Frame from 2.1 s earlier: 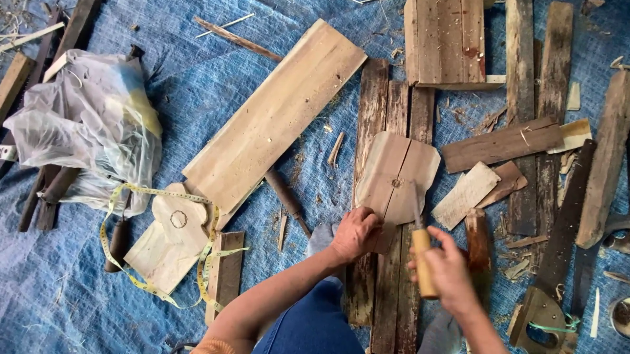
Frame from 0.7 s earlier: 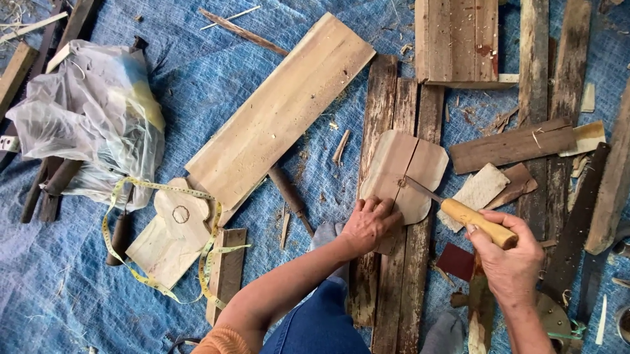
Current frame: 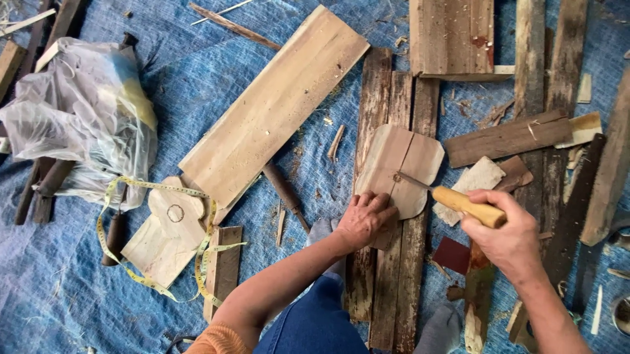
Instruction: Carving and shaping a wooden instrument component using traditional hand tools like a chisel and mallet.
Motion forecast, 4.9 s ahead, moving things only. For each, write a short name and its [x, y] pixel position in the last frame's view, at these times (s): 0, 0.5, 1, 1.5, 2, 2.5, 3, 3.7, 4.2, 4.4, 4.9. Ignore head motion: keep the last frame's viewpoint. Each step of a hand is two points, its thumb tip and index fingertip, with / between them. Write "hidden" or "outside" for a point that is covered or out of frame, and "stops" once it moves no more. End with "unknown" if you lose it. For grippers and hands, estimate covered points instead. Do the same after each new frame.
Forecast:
chisel with yellow wooden handle: [449, 199] [445, 193] [460, 205] [461, 208] [463, 202] [463, 204] [463, 206] [461, 207] [464, 208] [462, 205] [463, 213]
wooden club mallet: [478, 280] [478, 280] [478, 280] [489, 274] [511, 294] [521, 341] [531, 327] outside [544, 328] [517, 298] [532, 314]
left hand: [388, 224]/[395, 207] [423, 217]/[426, 175] [469, 222]/[504, 179] [465, 219]/[476, 208] [471, 212]/[475, 204] [465, 214]/[474, 208] stops
right hand: [468, 222]/[473, 199] [456, 217]/[466, 197] [456, 226]/[478, 200] [469, 265]/[496, 266] [478, 272]/[505, 267] [469, 271]/[496, 259] [480, 271]/[507, 263] [498, 283]/[551, 263] [483, 279]/[523, 263] [477, 273]/[511, 263] [483, 280]/[512, 269]

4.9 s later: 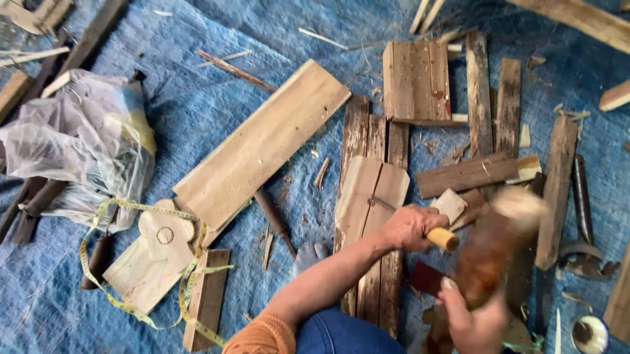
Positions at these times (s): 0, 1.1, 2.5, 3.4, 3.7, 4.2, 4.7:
chisel with yellow wooden handle: [429, 231] [428, 232] [404, 220] [403, 220] [400, 221] [400, 222] [389, 226]
wooden club mallet: [480, 270] [520, 277] [436, 223] stops
left hand: [430, 234]/[438, 228] [432, 239]/[439, 231] [365, 240]/[369, 226] [365, 245]/[367, 232] [365, 243]/[367, 232] [365, 245]/[369, 232] [391, 229]/[384, 200]
right hand: [450, 282]/[472, 272] [461, 291]/[491, 274] [409, 242]/[419, 221] [406, 237]/[418, 222] [401, 240]/[414, 225] [400, 243]/[412, 228] [383, 245]/[397, 228]

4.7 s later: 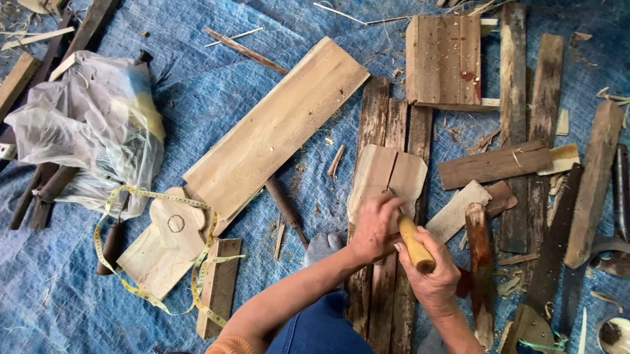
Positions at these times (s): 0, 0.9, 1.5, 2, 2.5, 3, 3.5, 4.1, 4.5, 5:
chisel with yellow wooden handle: [408, 230] [427, 246] [426, 231] [421, 228] [424, 228] [426, 227] [425, 233] [422, 247] [418, 243] [409, 228]
wooden club mallet: [481, 272] [482, 268] [468, 284] [473, 289] [490, 296] [478, 297] [489, 308] [480, 267] [448, 251] [448, 251]
paddle-shaped wooden piece with center seam and hole: [386, 193] [386, 193] [386, 193] [386, 193] [386, 193] [386, 193] [386, 193] [386, 193] [386, 193] [370, 201]
left hand: [411, 232]/[405, 201] [426, 247]/[442, 243] [429, 240]/[442, 231] [423, 238]/[435, 230] [426, 236]/[439, 230] [425, 233]/[437, 230] [426, 237]/[438, 230] [426, 247]/[434, 244] [418, 241]/[425, 227] [375, 264]/[384, 225]
right hand: [401, 250]/[418, 234] [467, 280]/[489, 287] [434, 303]/[458, 291] [438, 304]/[456, 295] [453, 305]/[472, 302] [443, 310]/[459, 303] [451, 298]/[465, 292] [461, 274]/[491, 276] [413, 262]/[425, 236] [415, 257]/[427, 237]

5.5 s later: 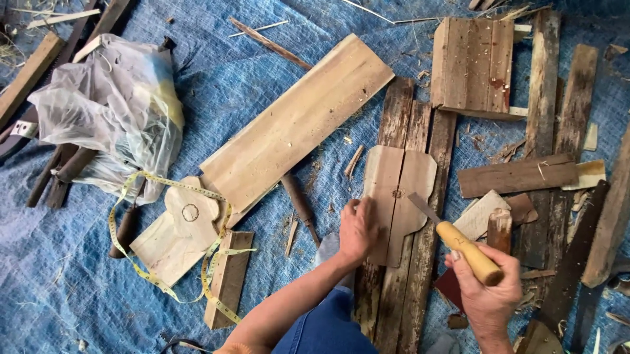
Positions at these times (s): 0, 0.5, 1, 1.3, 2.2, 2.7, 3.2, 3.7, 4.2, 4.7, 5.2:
chisel with yellow wooden handle: [451, 235] [441, 239] [429, 234] [417, 233] [443, 228] [431, 232] [430, 231] [425, 233] [421, 233] [426, 228] [417, 239]
left hand: [374, 221]/[371, 197] [372, 226]/[363, 203] [374, 227]/[364, 208] [371, 227]/[362, 212] [374, 229]/[362, 212] [372, 229]/[363, 208] [374, 233]/[364, 214] stops
right hand: [456, 260]/[479, 249] [441, 261]/[465, 253] [427, 258]/[448, 247] [411, 252]/[431, 245] [450, 247]/[466, 235] [430, 255]/[446, 240] [427, 250]/[441, 234] [421, 255]/[436, 239] [415, 256]/[428, 238] [422, 246]/[436, 232] [411, 264]/[423, 245]

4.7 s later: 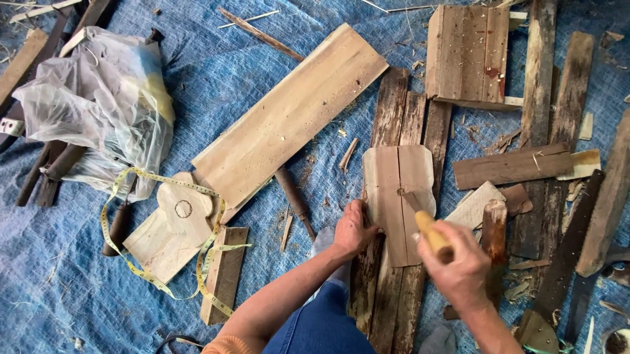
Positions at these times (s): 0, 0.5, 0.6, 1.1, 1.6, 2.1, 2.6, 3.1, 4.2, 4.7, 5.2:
chisel with yellow wooden handle: [425, 223] [416, 234] [418, 234] [418, 228] [448, 226] [460, 221] [457, 206] [460, 195] [455, 220] [454, 203] [453, 210]
wooden club mallet: [494, 264] [494, 264] [494, 264] [494, 264] [494, 264] [494, 264] [494, 264] [494, 264] [494, 256] [502, 252] [549, 284]
left hand: [373, 228]/[363, 207] [375, 229]/[363, 207] [374, 229]/[363, 207] [373, 229]/[363, 208] [373, 228]/[363, 207] [375, 228]/[363, 206] [374, 227]/[363, 206] [457, 218]/[460, 155] [459, 228]/[473, 218] [461, 217]/[471, 206] [463, 221]/[470, 211]
right hand: [421, 241]/[436, 227] [410, 260]/[422, 241] [412, 260]/[424, 241] [412, 249]/[427, 232] [460, 245]/[480, 235] [486, 232]/[499, 225] [479, 209]/[491, 201] [460, 192]/[480, 185] [475, 268]/[496, 275] [468, 275]/[483, 272] [506, 303]/[488, 303]

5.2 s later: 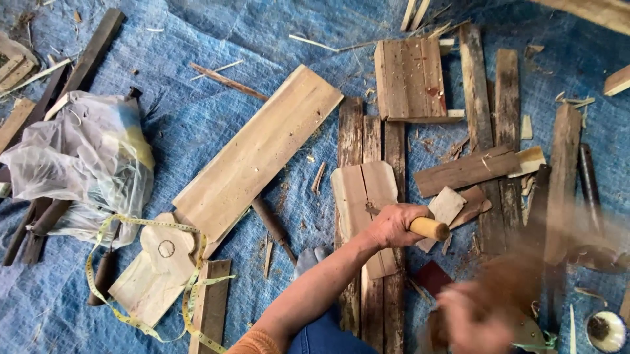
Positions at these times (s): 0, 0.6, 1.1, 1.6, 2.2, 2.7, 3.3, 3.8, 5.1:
chisel with yellow wooden handle: [413, 224] [414, 228] [412, 228] [414, 224] [413, 227] [415, 229] [415, 233] [414, 234] [408, 256]
wooden club mallet: [507, 280] [509, 281] [532, 338] [492, 256] [462, 259] [461, 266] [463, 272] [532, 320] [471, 257]
left hand: [423, 233]/[427, 223] [424, 236]/[429, 228] [421, 234]/[426, 225] [423, 233]/[426, 224] [423, 234]/[419, 228] [423, 236]/[421, 230] [424, 239]/[419, 234] [421, 238]/[421, 233] [410, 253]/[413, 243]
right hand: [475, 306]/[461, 309] [474, 308]/[463, 312] [542, 320]/[509, 319] [454, 296]/[462, 285] [439, 288]/[441, 288] [437, 296]/[440, 290] [438, 296]/[438, 295] [473, 326]/[458, 313] [431, 245]/[418, 246]

